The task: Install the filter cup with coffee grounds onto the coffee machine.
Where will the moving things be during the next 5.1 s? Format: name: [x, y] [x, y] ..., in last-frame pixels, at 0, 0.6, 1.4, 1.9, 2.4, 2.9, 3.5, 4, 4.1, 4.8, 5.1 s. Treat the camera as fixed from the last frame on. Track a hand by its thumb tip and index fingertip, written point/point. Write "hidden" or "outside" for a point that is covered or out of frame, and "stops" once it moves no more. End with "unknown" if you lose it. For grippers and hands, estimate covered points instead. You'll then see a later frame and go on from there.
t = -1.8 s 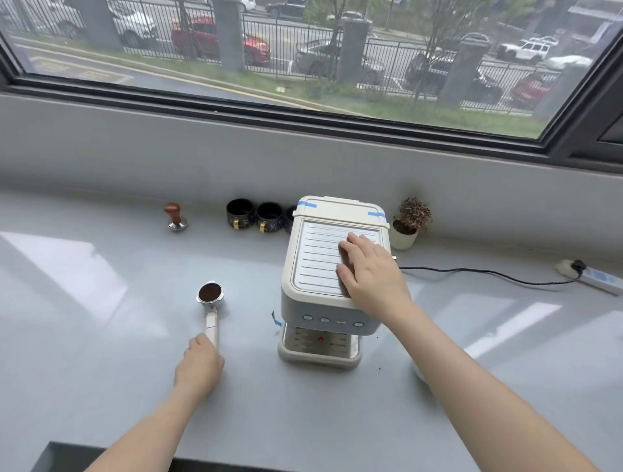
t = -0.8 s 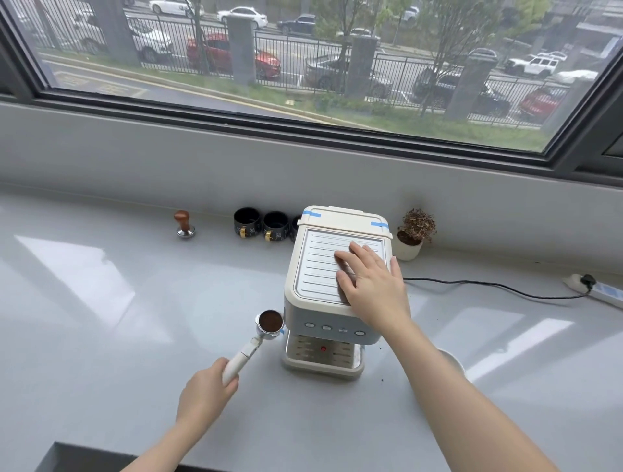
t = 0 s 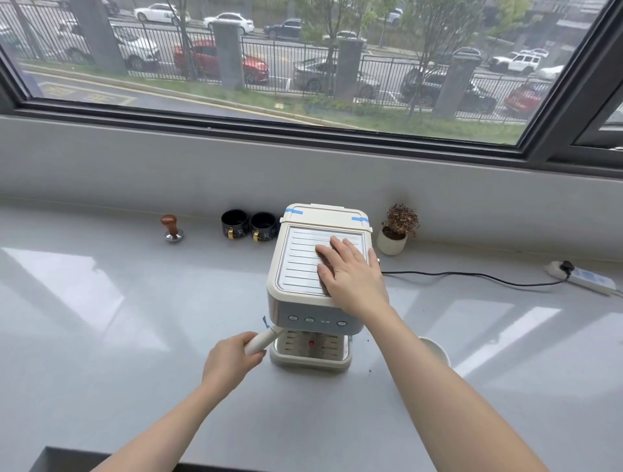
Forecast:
portafilter with cream handle: [268, 337] [263, 332] [266, 329] [265, 324] [278, 339] [290, 344] [298, 344] [301, 346] [300, 346] [308, 344] [310, 344]
left hand: [260, 352]/[262, 350] [258, 345]/[260, 342] [267, 340]/[270, 334] [266, 335]/[270, 328] [278, 357]/[281, 352] [296, 357]/[293, 360] [306, 355]/[299, 367] [311, 362]/[305, 375] [312, 362]/[301, 375] [318, 366]/[310, 377] [320, 367]/[313, 379]

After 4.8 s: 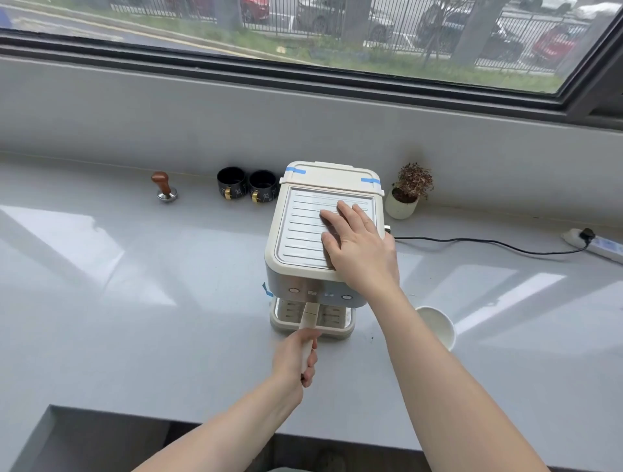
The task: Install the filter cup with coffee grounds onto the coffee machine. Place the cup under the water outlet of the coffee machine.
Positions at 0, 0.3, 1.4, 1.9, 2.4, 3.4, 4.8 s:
white cup: [434, 328] [434, 328] [434, 328] [434, 328] [431, 332] [406, 320] [322, 311]
left hand: [320, 337]/[312, 349] [322, 338]/[315, 350] [280, 249]/[274, 229] [279, 250]/[281, 224] stops
right hand: [330, 231]/[324, 209] [329, 230]/[324, 210] [338, 240]/[333, 224] [394, 283]/[387, 263] [445, 349]/[457, 348] [417, 335]/[407, 345] [332, 304]/[335, 323]

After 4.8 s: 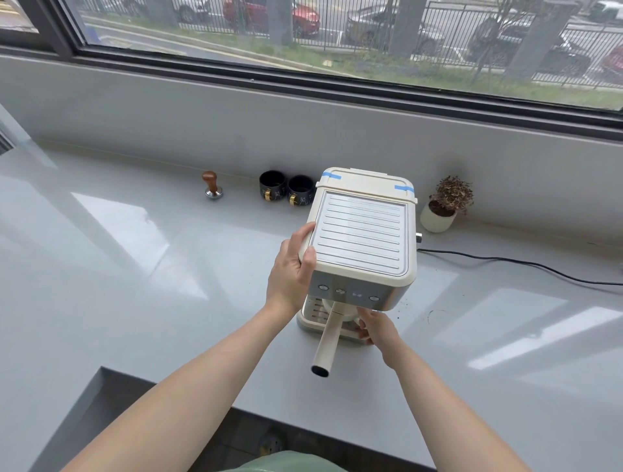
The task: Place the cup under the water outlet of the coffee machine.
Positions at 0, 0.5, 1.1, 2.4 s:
right hand: [358, 307]/[360, 326] [379, 306]/[384, 323] [378, 277]/[398, 252] [356, 293]/[391, 263]

